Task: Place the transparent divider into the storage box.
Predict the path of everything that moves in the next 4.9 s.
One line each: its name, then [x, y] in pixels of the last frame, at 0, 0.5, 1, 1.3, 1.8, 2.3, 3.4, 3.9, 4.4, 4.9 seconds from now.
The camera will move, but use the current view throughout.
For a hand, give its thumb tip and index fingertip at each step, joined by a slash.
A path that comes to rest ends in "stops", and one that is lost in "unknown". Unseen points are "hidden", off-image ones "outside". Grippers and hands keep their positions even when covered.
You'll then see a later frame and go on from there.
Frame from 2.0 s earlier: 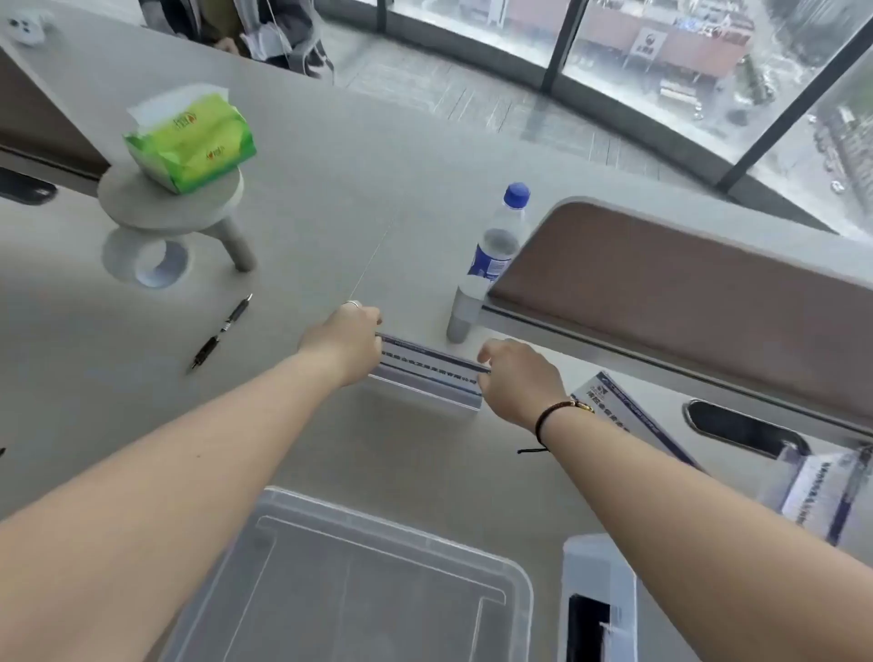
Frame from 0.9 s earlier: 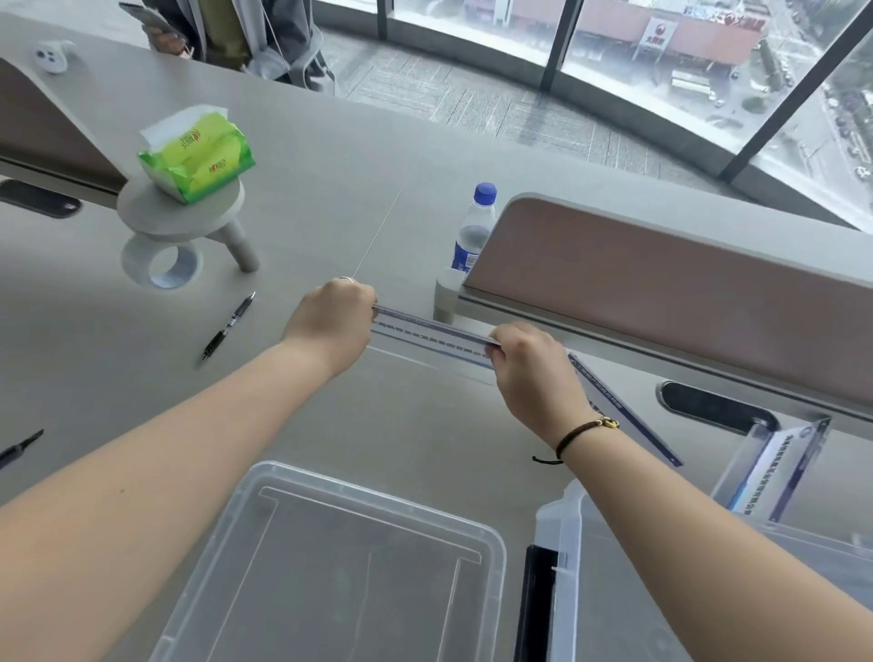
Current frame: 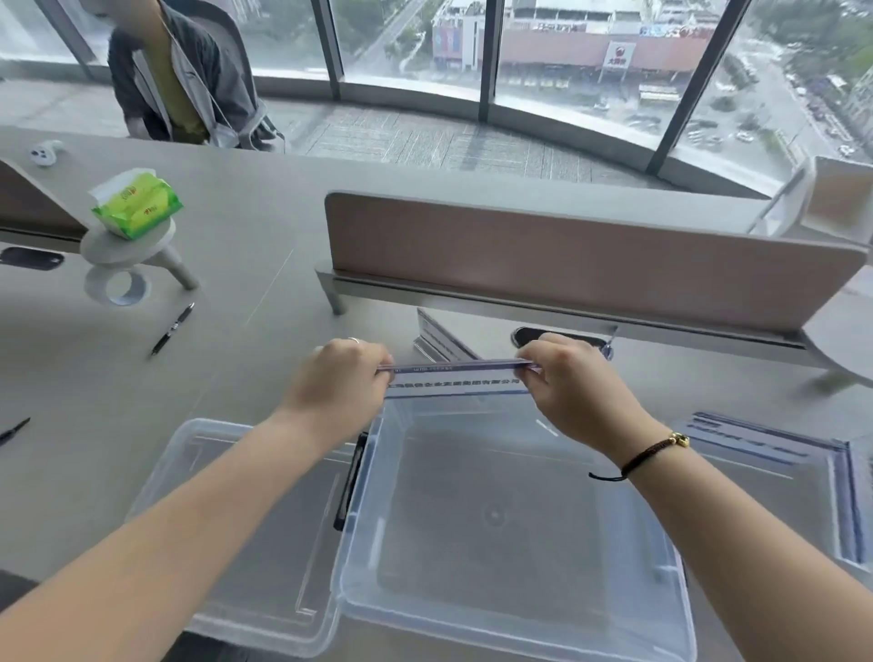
acrylic sign holder with blue and white label: [457, 381] [495, 491] [487, 501] [477, 500] [444, 494] [409, 500] [404, 492] stops
left hand: [385, 366]/[391, 367] [436, 490]/[435, 491] [432, 520]/[426, 526] [434, 494]/[431, 498] [373, 473]/[375, 427] [369, 471]/[375, 430] [378, 421]/[375, 393] [424, 305]/[430, 295] [419, 320]/[427, 321] [411, 319]/[411, 325]
right hand: [520, 365]/[522, 373] [549, 472]/[545, 476] [530, 476]/[526, 468] [496, 471]/[510, 474] [448, 470]/[449, 474] [406, 476]/[408, 480] [413, 437]/[413, 452] [472, 342]/[478, 339] [477, 363]/[480, 360] [483, 349]/[492, 362]

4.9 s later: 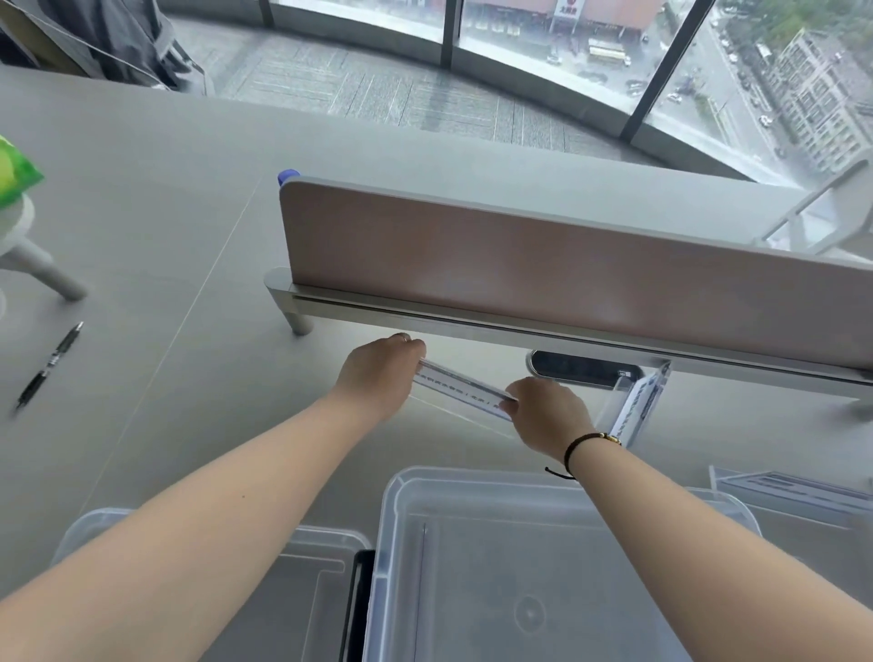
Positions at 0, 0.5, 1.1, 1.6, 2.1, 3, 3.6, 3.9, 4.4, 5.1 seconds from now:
acrylic sign holder with blue and white label: [462, 394] [495, 404] [586, 623] [559, 643] [539, 629] [497, 638] [458, 628] [456, 626] [452, 624] [448, 623]
left hand: [410, 361]/[409, 368] [422, 370]/[427, 369] [514, 608]/[515, 592] [495, 641]/[500, 635] [438, 625]/[469, 596] [398, 597]/[390, 536] [395, 599]/[388, 535] [396, 599]/[389, 536] [397, 600]/[390, 539] [438, 577]/[405, 510]
right hand: [509, 399]/[523, 420] [562, 398]/[564, 402] [664, 620]/[674, 617] [630, 656]/outside [602, 646]/[595, 626] [500, 647]/[507, 588] [457, 640]/[470, 582] [452, 639]/[466, 581] [454, 637]/[466, 579] [492, 615]/[502, 561]

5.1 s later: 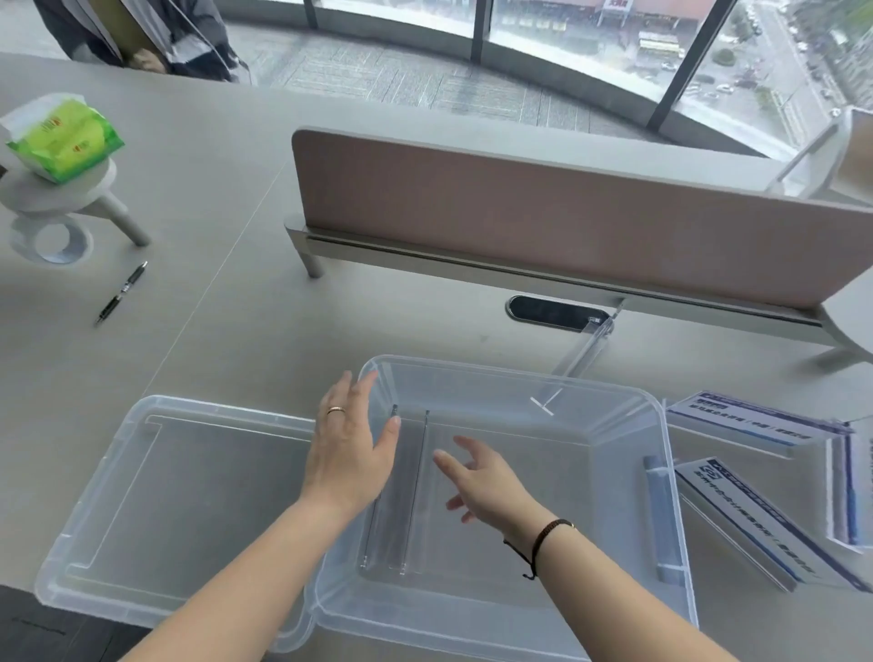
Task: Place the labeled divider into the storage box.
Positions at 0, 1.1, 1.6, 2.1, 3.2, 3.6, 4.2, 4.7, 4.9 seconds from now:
acrylic sign holder with blue and white label: [580, 358] [590, 357] [583, 352] [592, 329] [527, 495] [519, 496] [509, 518] [467, 500] [456, 495]
left hand: [394, 417]/[374, 369] [567, 370]/[567, 361] [544, 335]/[541, 342] [558, 300]/[543, 312] [478, 468]/[474, 476] [478, 469]/[473, 466] [372, 435]/[349, 388] [363, 429]/[347, 403] [363, 428]/[348, 402]
right hand: [435, 451]/[456, 433] [634, 332]/[601, 308] [625, 329]/[626, 333] [644, 312]/[648, 319] [583, 505]/[591, 517] [566, 518]/[572, 527] [506, 504]/[502, 492] [467, 486]/[473, 469] [457, 482]/[464, 465]

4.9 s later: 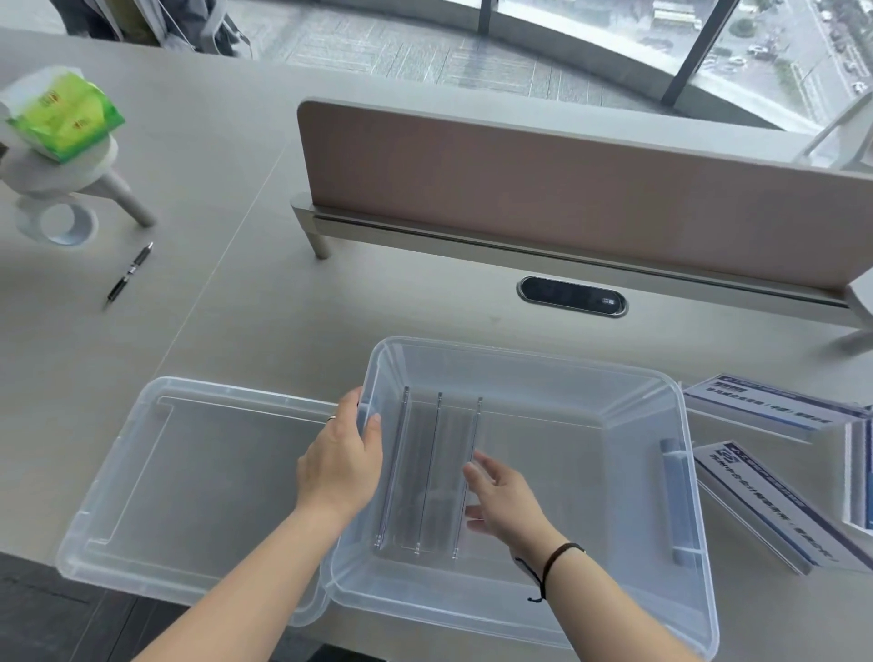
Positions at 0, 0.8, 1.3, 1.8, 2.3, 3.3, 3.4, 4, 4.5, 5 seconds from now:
acrylic sign holder with blue and white label: [780, 508] [780, 508] [780, 508] [780, 508] [780, 508] [786, 510] [790, 512] [861, 511] [788, 471] [569, 481]
left hand: [372, 411]/[357, 385] [371, 412]/[356, 386] [371, 412]/[355, 388] [428, 420]/[385, 367] [676, 469]/[677, 431] [728, 452]/[728, 457] [727, 453]/[728, 466] [791, 442]/[778, 442] [692, 388]/[695, 380] [522, 396]/[534, 404]
right hand: [467, 465]/[473, 448] [463, 464]/[473, 446] [462, 463]/[469, 446] [527, 466]/[520, 438] [738, 500]/[734, 474] [845, 547]/[843, 560] [844, 546]/[855, 570] outside outside [603, 530]/[639, 565]

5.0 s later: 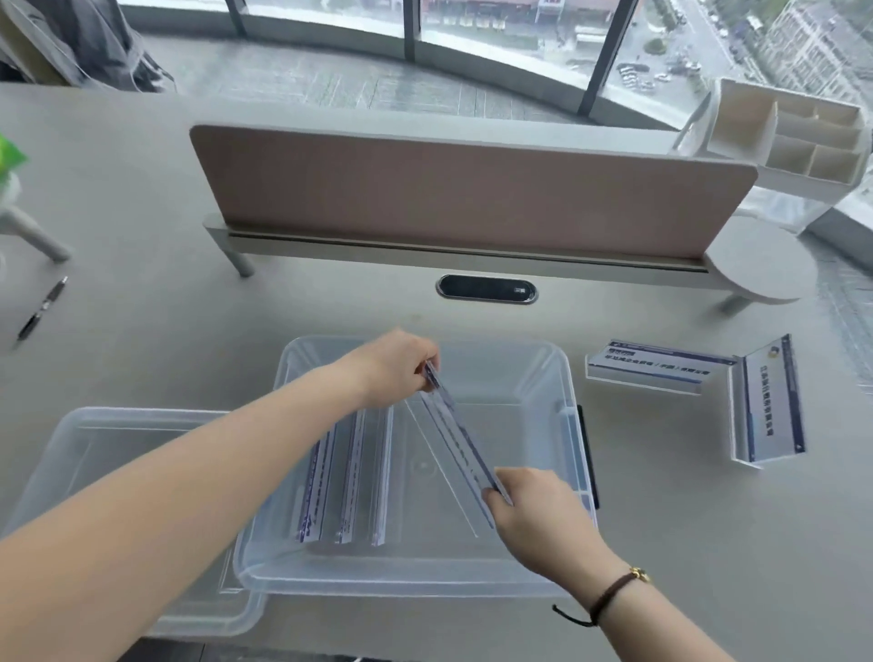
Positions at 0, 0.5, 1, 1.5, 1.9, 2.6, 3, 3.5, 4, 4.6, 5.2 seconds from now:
acrylic sign holder with blue and white label: [460, 444] [452, 451] [449, 462] [434, 465] [419, 467] [413, 466] [412, 467] [415, 478] stops
left hand: [418, 375]/[431, 381] [431, 383]/[444, 390] [409, 382]/[427, 367] [317, 390]/[322, 356] [317, 389]/[321, 355] [317, 387]/[322, 356] [318, 387]/[323, 356] [419, 365]/[428, 338] [606, 342]/[609, 333] [633, 345]/[629, 337] [629, 344]/[619, 353]
right hand: [492, 482]/[520, 506] [471, 507]/[485, 517] [442, 478]/[446, 469] [432, 441]/[432, 436] [421, 446]/[423, 437] [416, 446]/[421, 436] [414, 444]/[419, 435] [428, 451]/[448, 431] [641, 392]/[631, 377] [714, 361]/[717, 334] [707, 363]/[712, 373]

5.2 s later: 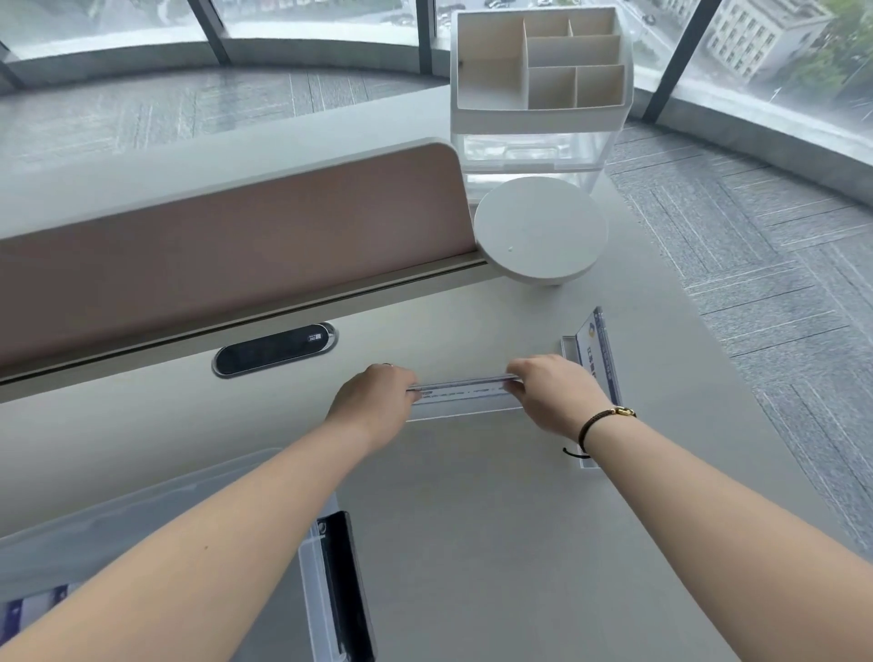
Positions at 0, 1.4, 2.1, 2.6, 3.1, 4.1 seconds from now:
acrylic sign holder with blue and white label: [464, 397] outside [217, 644] [209, 652] outside outside
left hand: [412, 389]/[399, 407] [69, 598]/[94, 596] [187, 557]/[233, 548] [126, 545]/[172, 507] [21, 575]/[62, 534] [18, 587]/[40, 519]
right hand: [511, 377]/[522, 385] outside outside [202, 660]/[233, 607] outside/[217, 610] outside/[210, 614]

